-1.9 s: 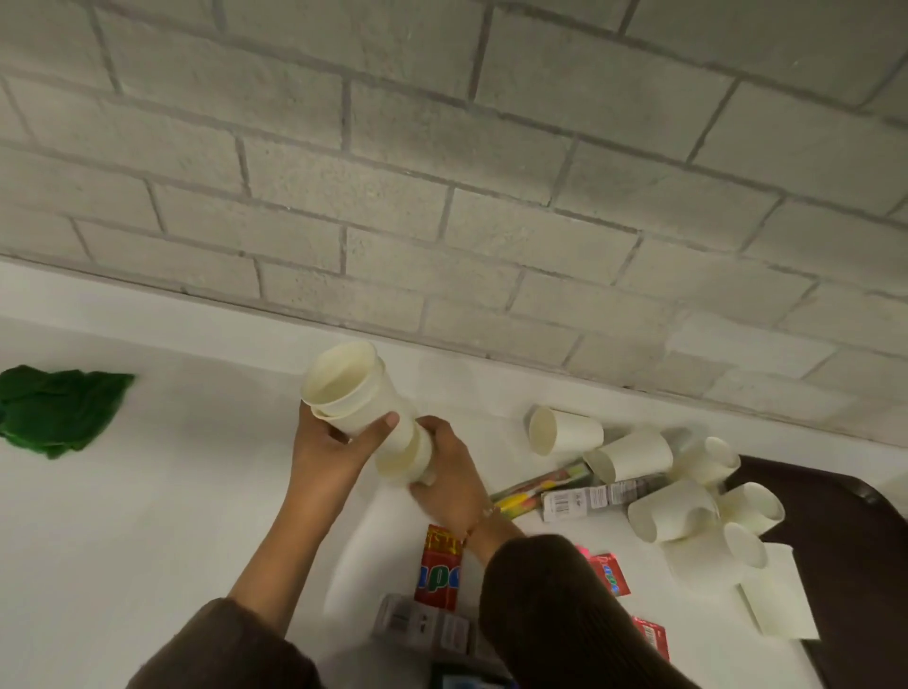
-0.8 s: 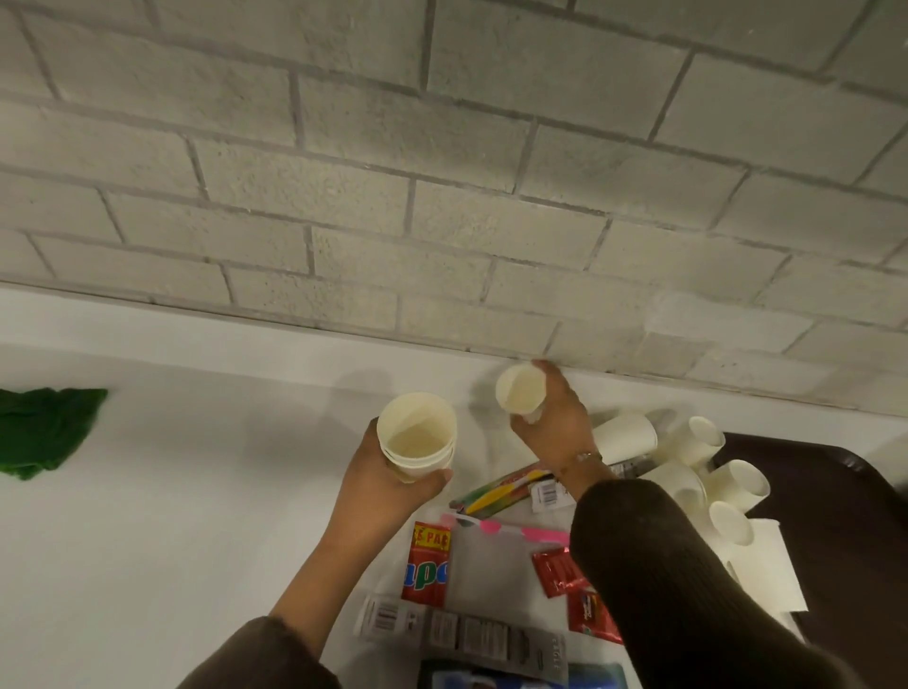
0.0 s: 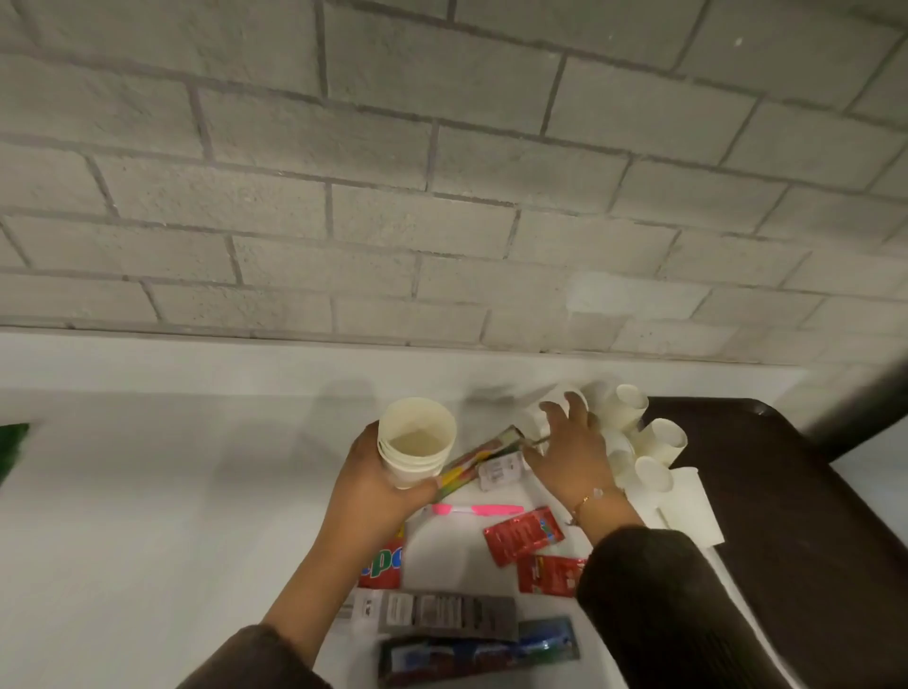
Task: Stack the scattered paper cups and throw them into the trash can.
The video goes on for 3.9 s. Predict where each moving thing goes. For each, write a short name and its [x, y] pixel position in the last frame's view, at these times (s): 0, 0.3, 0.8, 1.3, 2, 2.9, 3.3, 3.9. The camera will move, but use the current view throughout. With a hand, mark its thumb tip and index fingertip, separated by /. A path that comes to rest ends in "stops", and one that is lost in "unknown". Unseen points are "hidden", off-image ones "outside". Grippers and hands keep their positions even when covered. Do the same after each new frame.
stack of white paper cups: [416, 442] [436, 448] [444, 461] outside outside outside outside hidden
white paper cup: [619, 455] [580, 471] [557, 490] [714, 683] outside outside outside outside
left hand: [440, 485]/[418, 433] [457, 494]/[439, 442] [470, 493]/[429, 430] outside/[610, 618] outside outside outside outside
right hand: [522, 440]/[540, 403] [573, 452]/[600, 422] [553, 458]/[551, 428] outside/[732, 684] outside outside outside outside

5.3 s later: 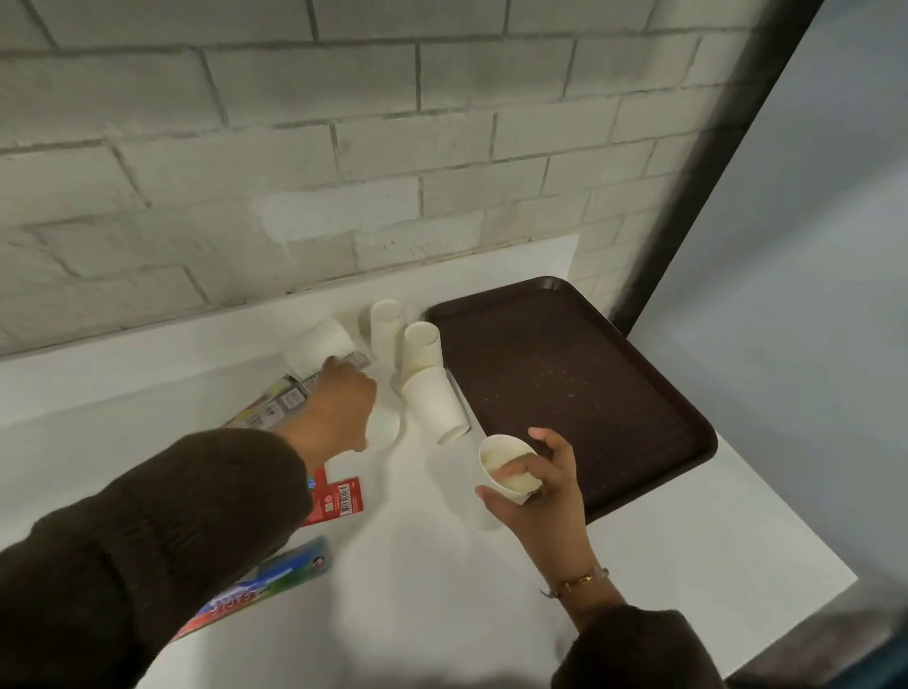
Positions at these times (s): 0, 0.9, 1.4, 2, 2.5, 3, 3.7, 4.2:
white paper cup: [505, 476] [513, 490] [516, 498] [489, 466] [495, 462] [451, 471] [482, 451] [494, 453]
white paper cup: [380, 423] [512, 462] [512, 479] hidden hidden hidden hidden hidden
white paper cup: [436, 405] [448, 400] [454, 410] [492, 435] [495, 447] [455, 452] hidden hidden
white paper cup: [421, 348] [421, 348] [421, 348] [421, 348] [429, 368] [449, 395] [485, 428] [498, 438]
white paper cup: [318, 347] [318, 347] [318, 347] [318, 347] [318, 347] [318, 347] [336, 341] [321, 338]
left hand: [366, 427]/[364, 395] [446, 442]/[442, 373] [424, 384]/[433, 385] [415, 374]/[417, 350] [423, 374]/[428, 334] [448, 417]/[426, 387] [356, 359]/[331, 315] [329, 362]/[302, 324]
right hand: [473, 496]/[501, 463] [474, 501]/[544, 406] [480, 508]/[536, 418] [455, 470]/[500, 399] [460, 477]/[501, 409] [424, 488]/[453, 405] [446, 475]/[504, 389] [458, 478]/[513, 396]

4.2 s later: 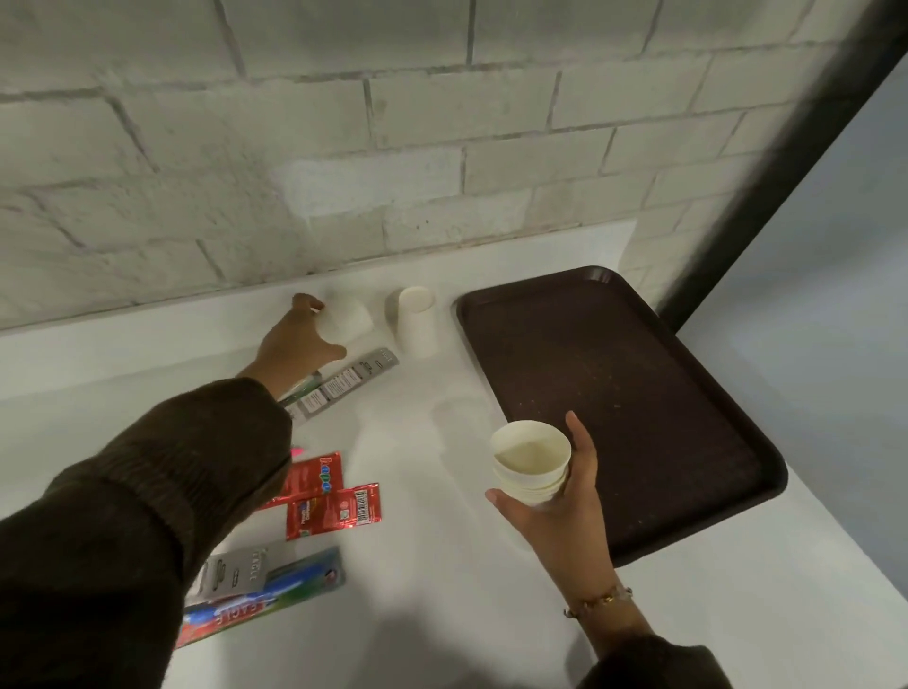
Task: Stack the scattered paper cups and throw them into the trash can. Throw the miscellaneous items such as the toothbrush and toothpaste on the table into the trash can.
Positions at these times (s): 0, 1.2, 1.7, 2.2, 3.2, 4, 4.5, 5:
white paper cup: [531, 479] [570, 506] [615, 609] outside outside hidden hidden hidden
white paper cup: [531, 452] [575, 482] [626, 598] outside outside hidden hidden hidden
white paper cup: [342, 321] [398, 334] [503, 601] outside outside outside outside hidden
white paper cup: [416, 320] [432, 339] [540, 546] outside outside outside outside hidden
left hand: [349, 354]/[322, 309] [419, 333]/[387, 320] [489, 622]/[495, 531] outside outside outside outside outside
right hand: [487, 502]/[557, 414] [508, 523]/[599, 439] [548, 611]/[631, 583] outside outside outside outside outside

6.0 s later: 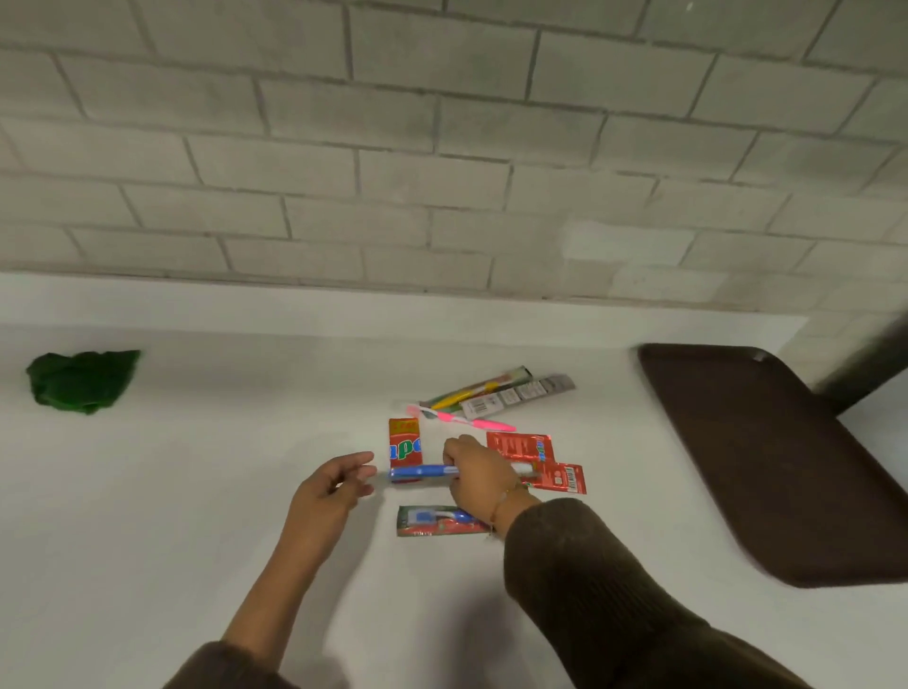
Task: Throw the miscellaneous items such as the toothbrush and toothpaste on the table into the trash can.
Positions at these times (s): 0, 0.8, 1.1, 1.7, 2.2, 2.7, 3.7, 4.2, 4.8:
pink toothbrush: [465, 420] [465, 420] [465, 420] [484, 425] [485, 431] [525, 392] [482, 378] [429, 405] [519, 457]
packaged yellow toothbrush: [471, 391] [471, 391] [471, 391] [471, 391] [471, 391] [471, 391] [486, 397] [456, 440] [550, 527]
packaged green toothbrush: [516, 396] [516, 396] [516, 396] [516, 396] [516, 396] [529, 388] [488, 392] [438, 439] [520, 508]
blue toothbrush in grey-backed pack: [454, 470] [508, 517] [566, 488] [555, 491] [596, 479] [598, 486] [546, 466] [524, 461] [665, 606]
blue toothbrush in red-blue pack: [447, 520] [523, 519] [574, 495] [559, 497] [595, 514] [600, 529] [545, 475] [530, 469] [654, 638]
red and gold toothpaste sachet: [406, 445] [407, 433] [410, 425] [458, 417] [462, 431] [516, 401] [469, 392] [427, 440] [514, 501]
red toothpaste sachet: [519, 448] [519, 448] [519, 448] [519, 448] [519, 448] [519, 448] [509, 459] [498, 462] [644, 573]
red toothpaste sachet: [553, 477] [553, 477] [532, 477] [532, 485] [574, 475] [573, 471] [504, 448] [550, 507] [633, 611]
left hand: [360, 469]/[373, 453] [421, 449]/[384, 410] [402, 440]/[400, 439] [451, 412]/[453, 399] [463, 435]/[468, 421] [509, 408]/[509, 387] [481, 411]/[466, 393] [471, 434]/[461, 434] [567, 527]/[562, 521]
right hand: [451, 474]/[443, 461] [497, 502]/[495, 480] [544, 481]/[544, 453] [546, 487]/[553, 477] [579, 464]/[588, 470] [580, 475]/[592, 465] [531, 457]/[534, 439] [513, 470]/[520, 446] [644, 574]/[632, 587]

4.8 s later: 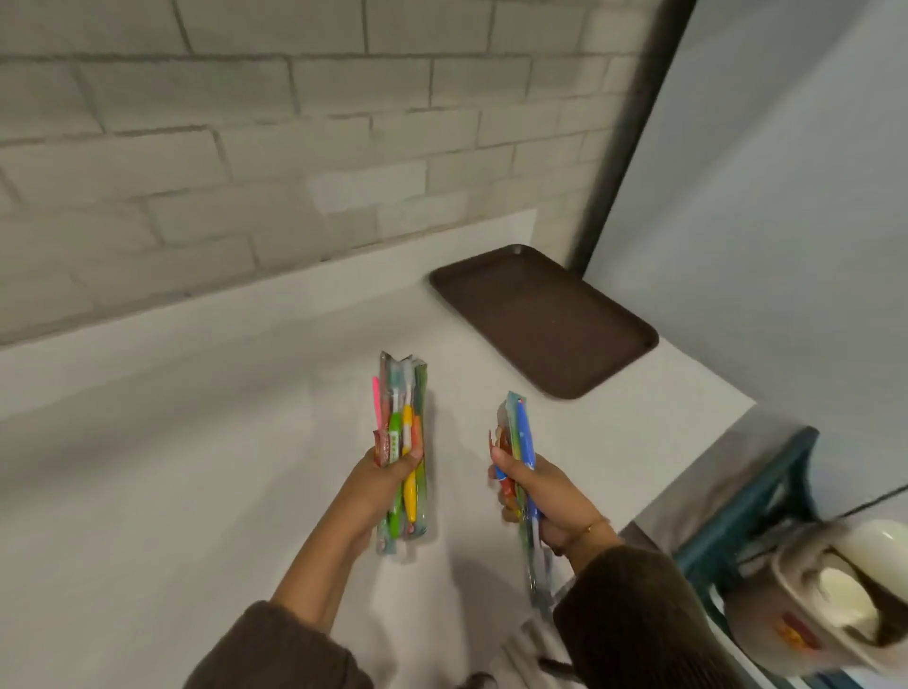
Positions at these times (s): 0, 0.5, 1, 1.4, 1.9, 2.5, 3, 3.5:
pink toothbrush: [377, 409] [684, 491] [842, 554] [881, 590] outside outside hidden hidden
packaged yellow toothbrush: [413, 452] [766, 567] outside outside outside outside hidden hidden
packaged green toothbrush: [393, 452] [684, 544] [855, 599] [894, 629] outside outside hidden hidden
blue toothbrush in grey-backed pack: [524, 469] [827, 654] outside outside outside outside hidden hidden
blue toothbrush in red-blue pack: [526, 497] [816, 668] outside outside outside hidden hidden hidden
red and gold toothpaste sachet: [379, 446] [671, 524] [837, 576] [877, 598] outside outside hidden hidden
red toothpaste sachet: [501, 452] [816, 614] outside hidden hidden hidden hidden outside
red toothpaste sachet: [505, 486] [810, 641] hidden hidden hidden hidden hidden hidden
left hand: [424, 444]/[420, 442] [700, 573]/[692, 550] [885, 626]/[852, 600] outside/[883, 625] outside outside outside outside
right hand: [490, 450]/[491, 466] [827, 616]/[791, 610] outside outside outside outside outside outside

